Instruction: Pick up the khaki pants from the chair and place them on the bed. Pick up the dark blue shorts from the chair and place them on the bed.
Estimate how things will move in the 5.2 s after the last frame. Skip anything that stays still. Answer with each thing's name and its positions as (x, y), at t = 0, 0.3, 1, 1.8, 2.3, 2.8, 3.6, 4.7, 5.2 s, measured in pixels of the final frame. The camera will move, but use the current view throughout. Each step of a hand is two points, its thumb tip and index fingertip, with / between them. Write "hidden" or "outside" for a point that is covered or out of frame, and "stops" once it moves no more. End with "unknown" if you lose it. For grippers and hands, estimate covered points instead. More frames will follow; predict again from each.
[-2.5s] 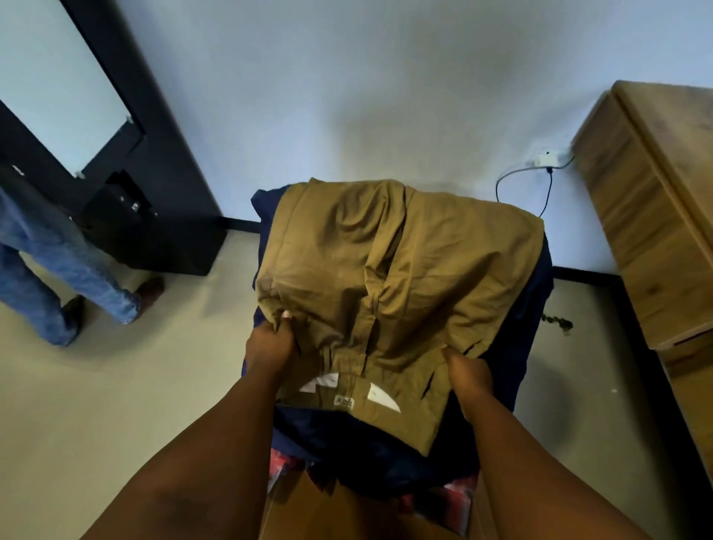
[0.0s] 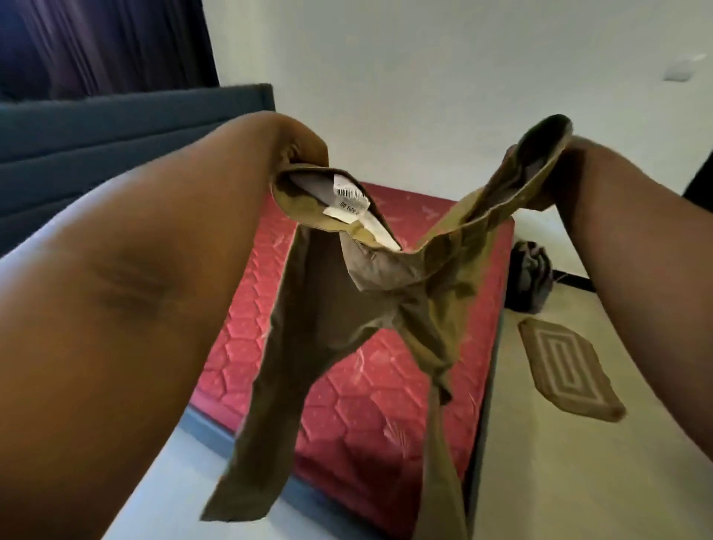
khaki pants: hidden hidden (444, 247) (394, 353) (391, 373) (392, 383) (392, 370) stops

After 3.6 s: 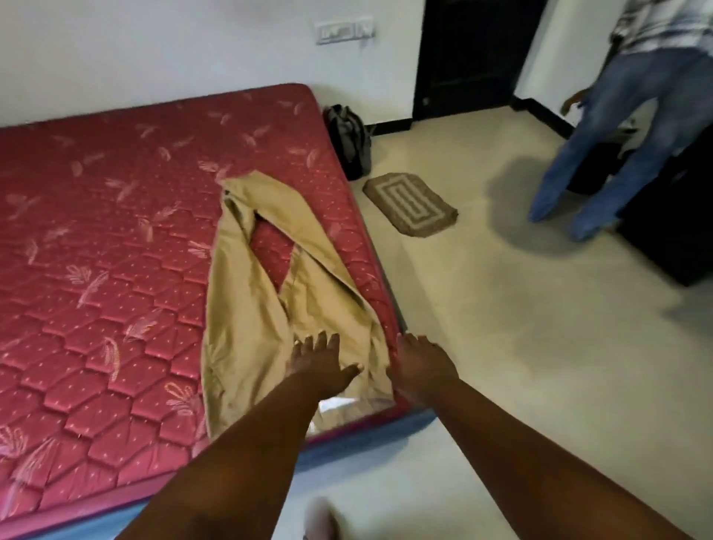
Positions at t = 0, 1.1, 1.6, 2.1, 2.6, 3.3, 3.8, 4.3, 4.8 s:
left hand: (360, 362)/(334, 329) outside outside outside outside outside outside outside outside
right hand: (386, 367)/(399, 335) outside outside outside unknown

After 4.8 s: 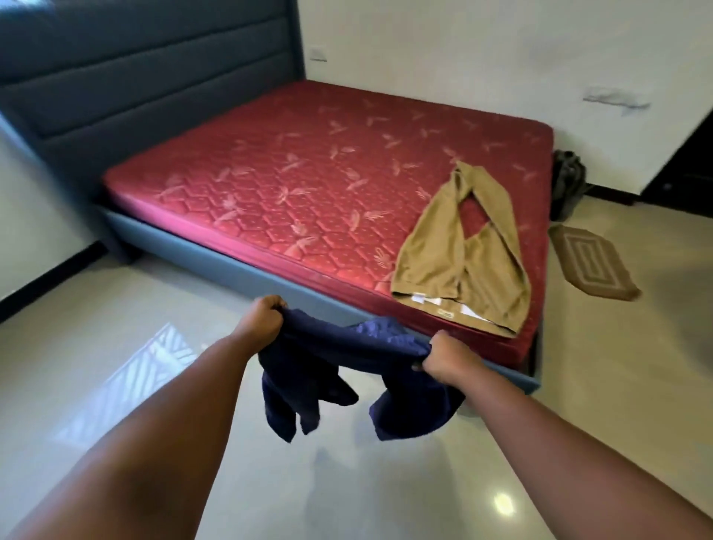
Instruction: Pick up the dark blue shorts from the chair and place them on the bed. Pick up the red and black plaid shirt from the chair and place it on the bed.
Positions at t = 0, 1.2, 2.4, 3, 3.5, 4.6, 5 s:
dark blue check-textured garment (shorts): (356, 356) (397, 23) (370, 232) stops
left hand: (270, 320)/(287, 318) outside (318, 260)/(323, 261) (392, 287)/(400, 280) (547, 478)/(569, 469) outside unknown
right hand: (409, 367)/(429, 352) outside (398, 262)/(388, 268) (394, 283)/(404, 292) (552, 473)/(570, 499) outside unknown

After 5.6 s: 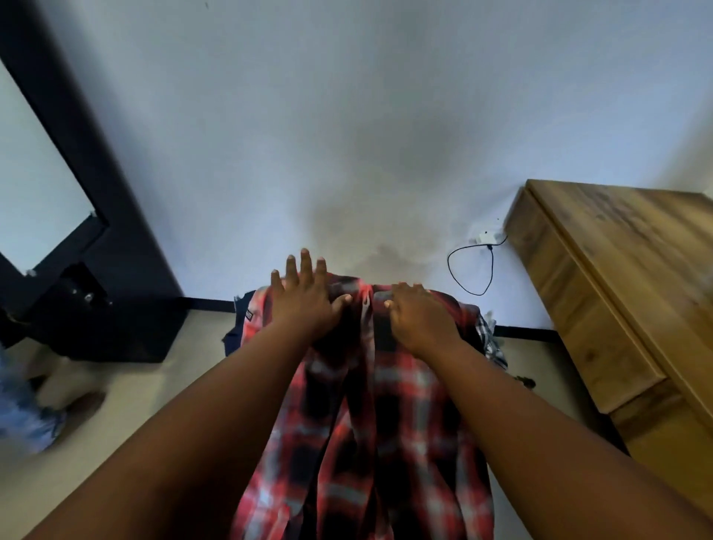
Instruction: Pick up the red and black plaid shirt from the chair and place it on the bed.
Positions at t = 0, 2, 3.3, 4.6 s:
red and black plaid shirt: (368, 412) outside hidden hidden
left hand: (347, 292)/(319, 255) outside unknown
right hand: (391, 303)/(395, 291) outside unknown

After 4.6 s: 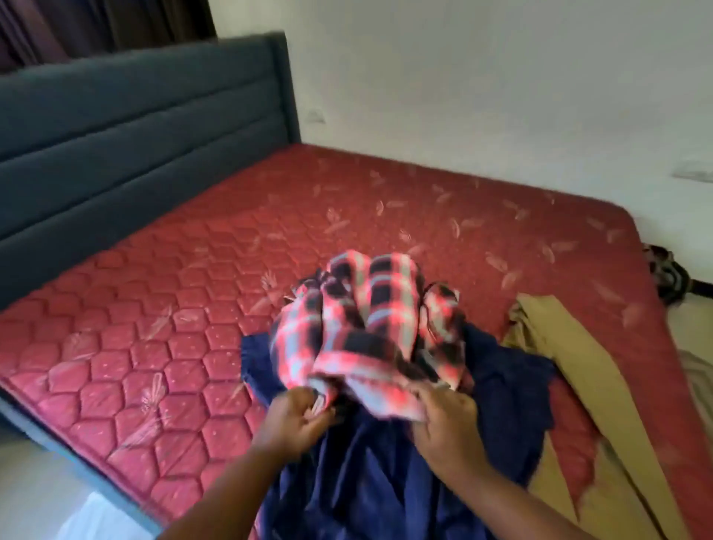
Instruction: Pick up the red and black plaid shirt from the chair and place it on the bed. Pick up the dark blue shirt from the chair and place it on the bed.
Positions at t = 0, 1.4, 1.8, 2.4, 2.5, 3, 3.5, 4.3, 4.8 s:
red and black plaid shirt: (368, 328) (370, 397) stops
left hand: (328, 412)/(314, 417) outside unknown
right hand: (419, 413)/(403, 390) outside unknown

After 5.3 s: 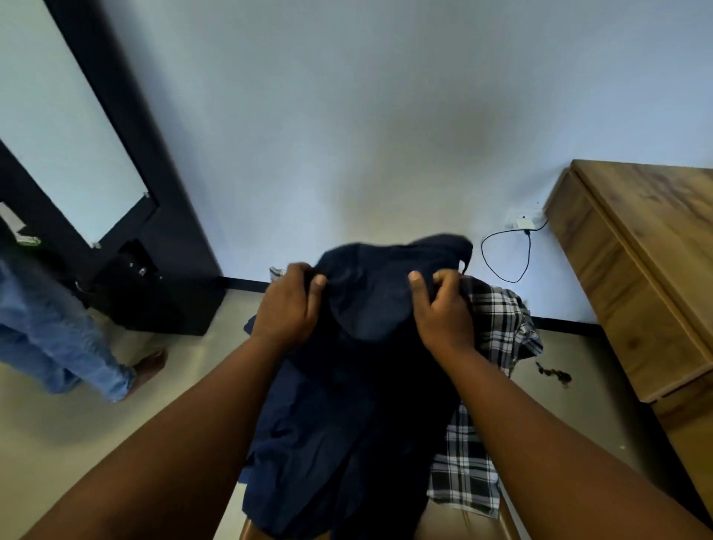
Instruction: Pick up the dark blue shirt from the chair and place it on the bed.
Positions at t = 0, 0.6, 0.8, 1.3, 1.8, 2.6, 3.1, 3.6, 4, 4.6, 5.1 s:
dark blue button-up shirt: (356, 384) outside outside outside hidden hidden hidden hidden hidden hidden hidden
left hand: (325, 275)/(307, 271) outside outside unknown
right hand: (416, 274)/(430, 280) outside outside outside unknown

